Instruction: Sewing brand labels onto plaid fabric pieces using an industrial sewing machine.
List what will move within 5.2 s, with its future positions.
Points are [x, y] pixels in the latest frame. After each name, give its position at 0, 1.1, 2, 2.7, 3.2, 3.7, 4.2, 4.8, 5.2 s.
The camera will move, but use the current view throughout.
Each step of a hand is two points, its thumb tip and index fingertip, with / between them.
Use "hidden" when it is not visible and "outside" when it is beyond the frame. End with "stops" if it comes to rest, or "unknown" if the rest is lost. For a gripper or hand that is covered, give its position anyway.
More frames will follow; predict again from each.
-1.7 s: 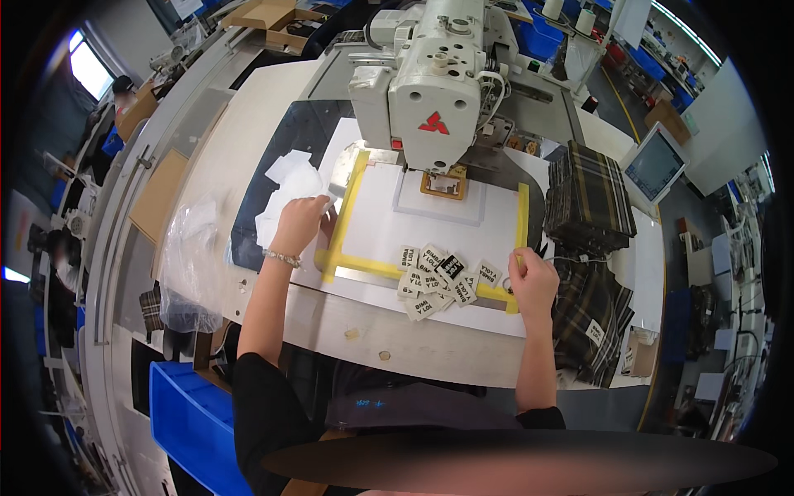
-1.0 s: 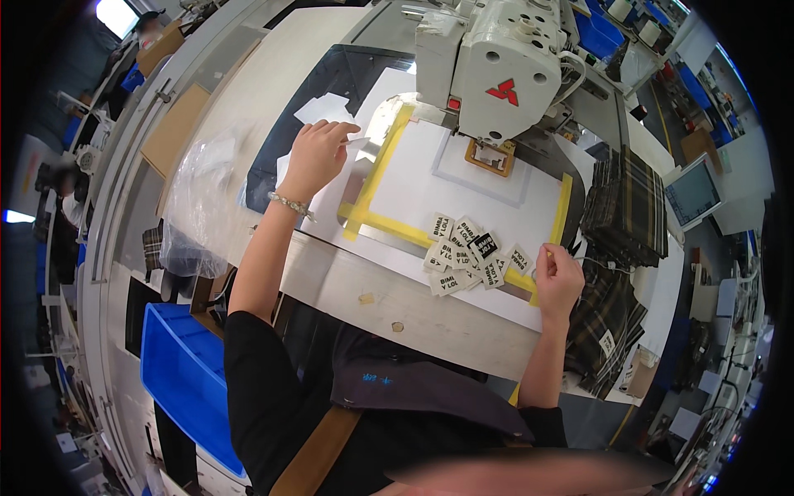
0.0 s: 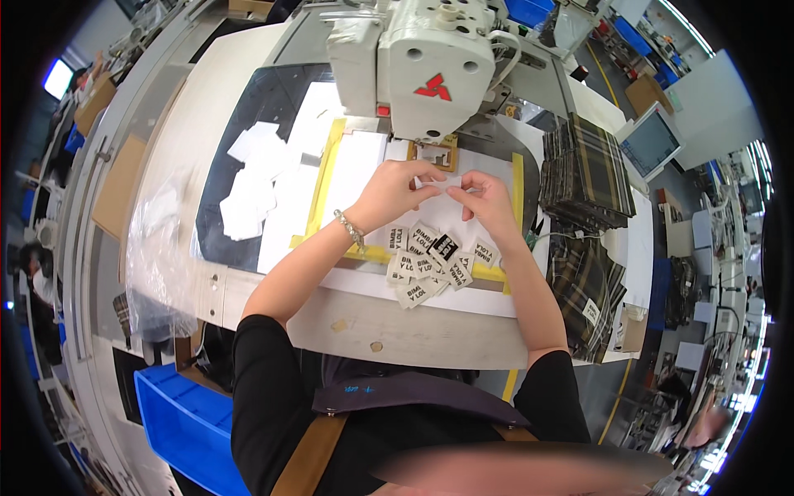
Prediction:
white backing square: [449, 185] [450, 177] [430, 175] [425, 180] stops
left hand: [437, 195]/[441, 183] [280, 325]/[289, 317] [415, 182]/[420, 172] [412, 191]/[419, 188] [405, 196]/[414, 193] [404, 197]/[413, 192] [410, 201]/[418, 193] [410, 202]/[417, 191] [412, 210]/[420, 194]
right hand: [447, 192]/[451, 190] [460, 183]/[461, 182] [440, 185]/[439, 178] [437, 197]/[435, 190] [432, 199]/[432, 193] [432, 204]/[431, 197] [437, 206]/[433, 197] [437, 205]/[435, 196] [431, 207]/[433, 192]

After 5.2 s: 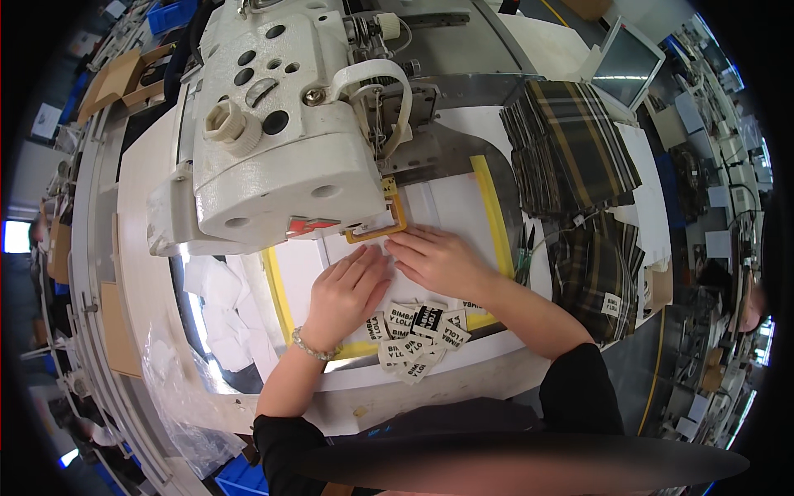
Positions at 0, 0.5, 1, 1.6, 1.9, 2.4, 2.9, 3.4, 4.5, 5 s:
white backing square: [377, 241] [376, 235] [375, 228] [375, 224] stops
left hand: [381, 278]/[381, 260] [386, 282]/[384, 256] [385, 282]/[380, 254] [386, 284]/[381, 255] [385, 284]/[381, 255] [384, 283]/[380, 256] [383, 282]/[379, 255] [383, 282]/[380, 254] [405, 266]/[388, 215] [394, 265]/[400, 241]
right hand: [401, 263]/[396, 248] [400, 265]/[395, 247] [395, 270]/[388, 248] [393, 271]/[385, 245] [394, 270]/[386, 245] [394, 271]/[385, 244] [393, 271]/[384, 244] [394, 269]/[385, 246] [394, 268]/[386, 251] [416, 271]/[418, 261]

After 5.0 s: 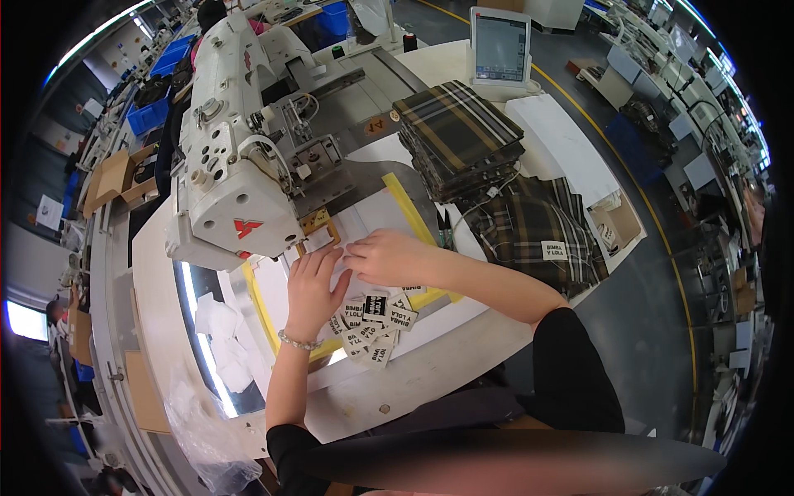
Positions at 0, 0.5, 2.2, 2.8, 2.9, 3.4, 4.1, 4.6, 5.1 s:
left hand: [345, 273]/[341, 251] [384, 221]/[385, 204] [454, 177]/[437, 151] [451, 175]/[438, 156] [450, 175]/[437, 157] [453, 170]/[437, 158] [451, 171]/[436, 155] [448, 175]/[439, 160] [449, 173]/[442, 162]
right hand: [365, 275]/[364, 267] [489, 171]/[487, 162] [492, 190]/[469, 170] [491, 190]/[468, 171] [491, 189]/[469, 171] [489, 177]/[478, 167] [469, 174]/[470, 162] stops

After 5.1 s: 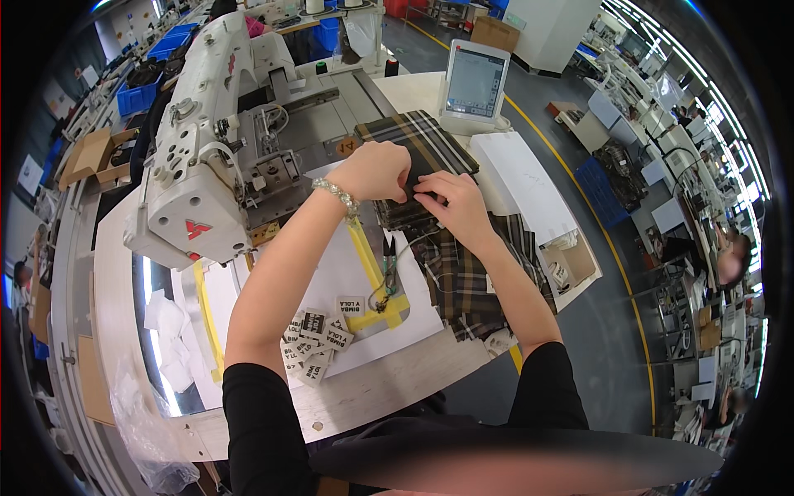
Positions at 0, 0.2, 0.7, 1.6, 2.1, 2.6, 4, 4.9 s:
right hand: [419, 200]/[421, 191] [420, 198]/[422, 191] [417, 200]/[420, 190] [421, 196]/[419, 189] [420, 196]/[419, 188] [426, 211]/[417, 200] [432, 217]/[416, 199] [436, 221]/[416, 202]

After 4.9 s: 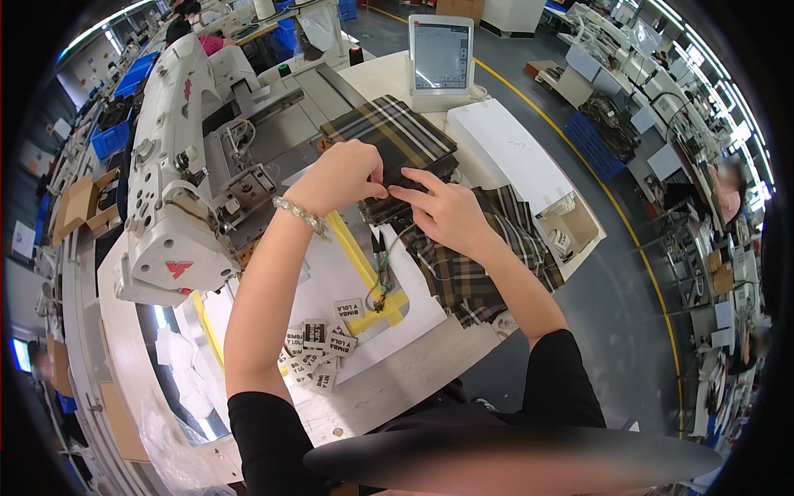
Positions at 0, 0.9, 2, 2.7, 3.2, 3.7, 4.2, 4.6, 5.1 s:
dark plaid fabric piece: [391, 136] [391, 136] [391, 137] [388, 138] [389, 150] [328, 226] [329, 248] [311, 246] [269, 276]
left hand: [380, 195]/[370, 187] [370, 188]/[369, 184] [375, 185]/[364, 173] [373, 188]/[374, 183] [341, 148]/[343, 146] [301, 276]/[303, 272] [309, 304]/[315, 291] [292, 307]/[295, 293] [259, 319]/[260, 307]
right hand: [421, 209]/[396, 193] [408, 208]/[396, 193] [390, 192]/[390, 188] [396, 192]/[397, 185] [400, 194]/[416, 141] [366, 251]/[357, 243] [375, 277]/[365, 273] [357, 276]/[345, 270] [322, 280]/[305, 277]

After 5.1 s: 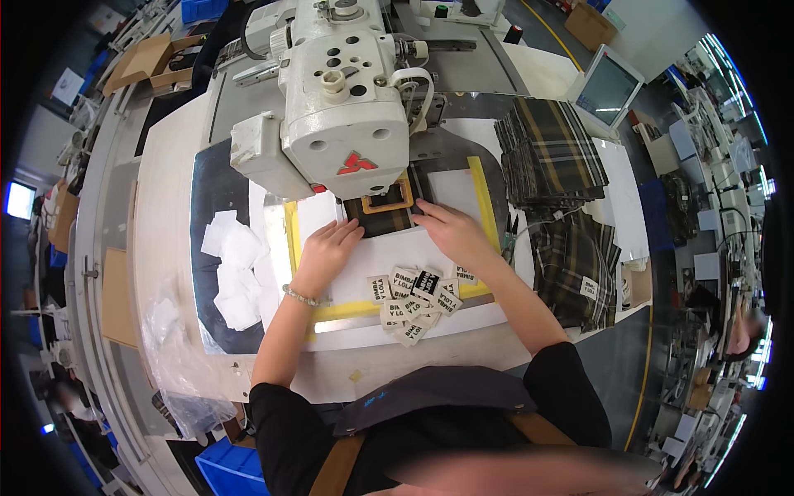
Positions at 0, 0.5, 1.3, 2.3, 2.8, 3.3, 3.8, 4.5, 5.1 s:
left hand: [351, 242]/[357, 230] [353, 242]/[358, 233] [380, 281]/[380, 255] [363, 260]/[361, 235] [351, 254]/[345, 239] stops
right hand: [435, 230]/[420, 220] [427, 234]/[417, 224] [429, 241]/[419, 227] [429, 243]/[417, 226] [431, 238]/[422, 225] [432, 232]/[424, 223] [432, 233]/[427, 224] [431, 234]/[427, 226] [481, 283]/[479, 257]

